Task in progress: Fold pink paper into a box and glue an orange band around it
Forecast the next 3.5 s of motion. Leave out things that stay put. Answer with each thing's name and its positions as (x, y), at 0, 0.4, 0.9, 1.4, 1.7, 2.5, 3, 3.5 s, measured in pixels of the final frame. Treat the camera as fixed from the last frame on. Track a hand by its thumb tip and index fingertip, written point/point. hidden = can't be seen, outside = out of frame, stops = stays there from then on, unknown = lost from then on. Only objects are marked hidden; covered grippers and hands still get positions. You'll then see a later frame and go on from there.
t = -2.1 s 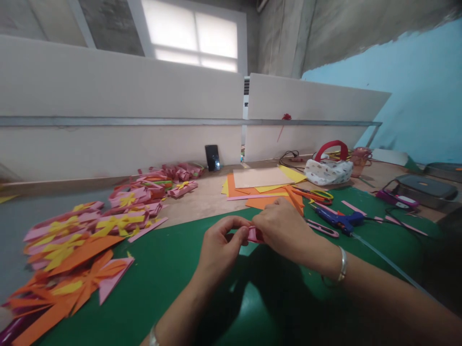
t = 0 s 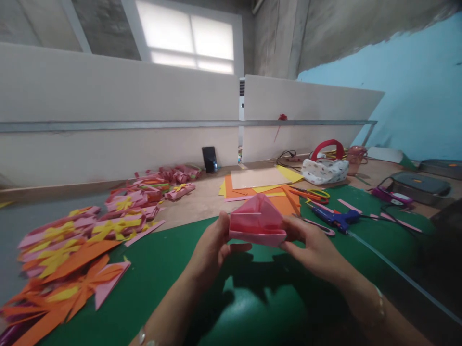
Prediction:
pink folded paper box: (257, 222) (250, 248) (249, 236) (249, 242) stops
blue hot glue gun: (334, 218) (334, 218) (334, 218) (352, 214) (333, 243) (309, 239) (323, 240) (320, 243)
left hand: (239, 217)/(248, 218) (250, 249)/(251, 238) (253, 238)/(256, 237) (248, 240)/(251, 232) (247, 241)/(248, 231) (250, 243)/(253, 234) (248, 241)/(249, 232) (247, 241)/(250, 231)
right hand: (282, 244)/(270, 223) (283, 248)/(268, 231) (354, 216)/(334, 212) (353, 229)/(333, 219) (352, 258)/(329, 268) (315, 252)/(307, 272) (332, 256)/(319, 269) (328, 259)/(314, 268)

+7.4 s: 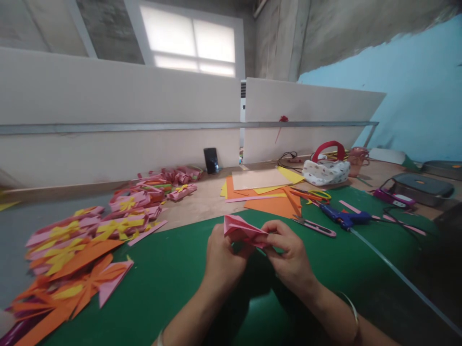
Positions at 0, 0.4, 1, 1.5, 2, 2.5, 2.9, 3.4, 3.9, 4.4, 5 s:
left hand: (250, 240)/(252, 234) (246, 239)/(249, 230) (246, 237)/(246, 234) (252, 242)/(253, 231) (255, 241)/(246, 230) (258, 245)/(260, 239) (257, 243)/(257, 240) (255, 242)/(255, 239) (257, 250)/(259, 249) (241, 247)/(245, 253) (244, 239)/(246, 241)
right hand: (262, 243)/(250, 240) (261, 244)/(255, 228) (264, 243)/(261, 244) (260, 247)/(265, 239) (262, 247)/(269, 251) (259, 248)/(262, 231) (272, 240)/(261, 236) (261, 247)/(250, 240) (258, 227)/(253, 234) (244, 244)/(243, 226) (258, 242)/(251, 246)

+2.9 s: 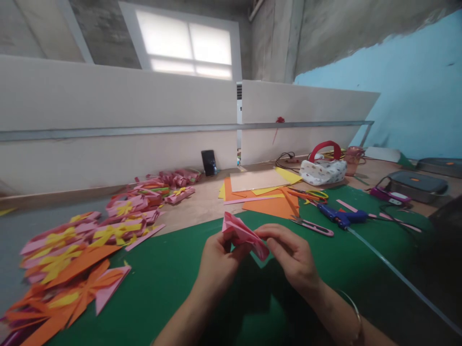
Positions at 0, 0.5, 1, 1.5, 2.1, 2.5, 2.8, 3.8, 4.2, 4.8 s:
pink folded paper box: (244, 235) (241, 235) (247, 240) (243, 231) (244, 231) (250, 235) (254, 236) (257, 237) (256, 238) (250, 239)
left hand: (254, 245)/(254, 242) (253, 244)/(252, 240) (254, 252)/(257, 250) (239, 249)/(243, 255) (242, 241)/(244, 243) (249, 241)/(249, 243) (243, 239)/(247, 239) (250, 245)/(253, 241) (245, 250)/(252, 245) (263, 265)/(256, 259)
right hand: (269, 242)/(258, 238) (258, 249)/(248, 242) (255, 229)/(250, 235) (241, 246)/(240, 228) (255, 244)/(249, 248) (260, 245)/(250, 245) (263, 248)/(253, 245) (274, 239)/(272, 219) (267, 246)/(266, 245) (269, 250)/(257, 238)

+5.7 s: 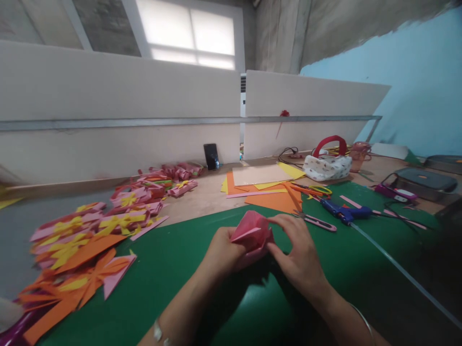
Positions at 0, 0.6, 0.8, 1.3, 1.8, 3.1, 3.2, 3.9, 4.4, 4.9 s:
pink folded paper box: (252, 237) (262, 232) (260, 236) (261, 234) (262, 242) (257, 248) (257, 248) (260, 254) (261, 252) (263, 267)
left hand: (267, 248)/(256, 253) (271, 262)/(268, 231) (262, 251)/(262, 232) (260, 246)/(260, 248) (243, 250)/(254, 252) (248, 254)/(250, 260) (249, 256)/(252, 260) (256, 243)/(252, 260) (244, 258)/(249, 244) (249, 261)/(247, 255)
right hand: (275, 242)/(269, 222) (272, 242)/(270, 222) (264, 246)/(262, 222) (283, 236)/(283, 222) (279, 252)/(279, 263) (267, 248)/(264, 237) (269, 251)/(266, 246) (271, 256)/(269, 253) (269, 247)/(270, 249) (269, 266)/(262, 261)

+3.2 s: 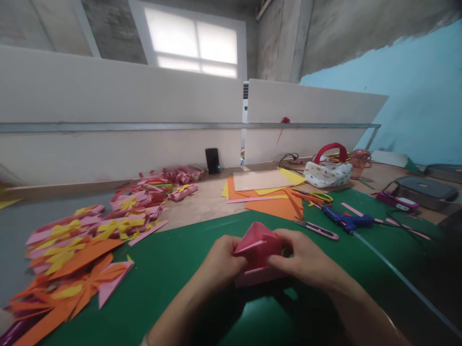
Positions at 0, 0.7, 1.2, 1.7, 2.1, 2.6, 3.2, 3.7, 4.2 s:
pink folded paper box: (258, 256) (262, 262) (262, 261) (264, 276) (263, 278) (268, 287) (261, 247) stops
left hand: (250, 264)/(253, 268) (258, 251)/(254, 268) (245, 266)/(250, 252) (250, 269)/(249, 263) (246, 267)/(254, 265) (261, 261)/(260, 255) (252, 243)/(257, 241) (245, 250)/(256, 245) (244, 260)/(256, 253)
right hand: (270, 259)/(267, 254) (272, 265)/(270, 262) (271, 255)/(272, 257) (271, 275)/(263, 270) (273, 269)/(258, 273) (271, 269)/(258, 272) (274, 249)/(258, 239) (268, 244)/(261, 237) (267, 248)/(259, 238)

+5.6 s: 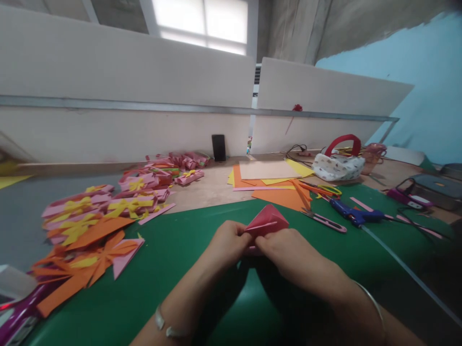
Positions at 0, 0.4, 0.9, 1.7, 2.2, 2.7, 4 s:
pink folded paper box: (266, 227) (265, 227) (263, 230) (265, 233) (265, 235) (270, 231) (279, 238)
left hand: (252, 242)/(259, 250) (249, 241)/(254, 248) (250, 240)/(255, 248) (255, 240)/(259, 248) (259, 239)/(261, 248) (257, 231)/(264, 233) (269, 240)/(271, 218)
right hand: (268, 250)/(265, 258) (261, 249)/(256, 255) (275, 242)/(267, 240) (279, 222)/(276, 219) (285, 236)/(281, 240) (283, 234)/(279, 228) (300, 240)/(287, 234)

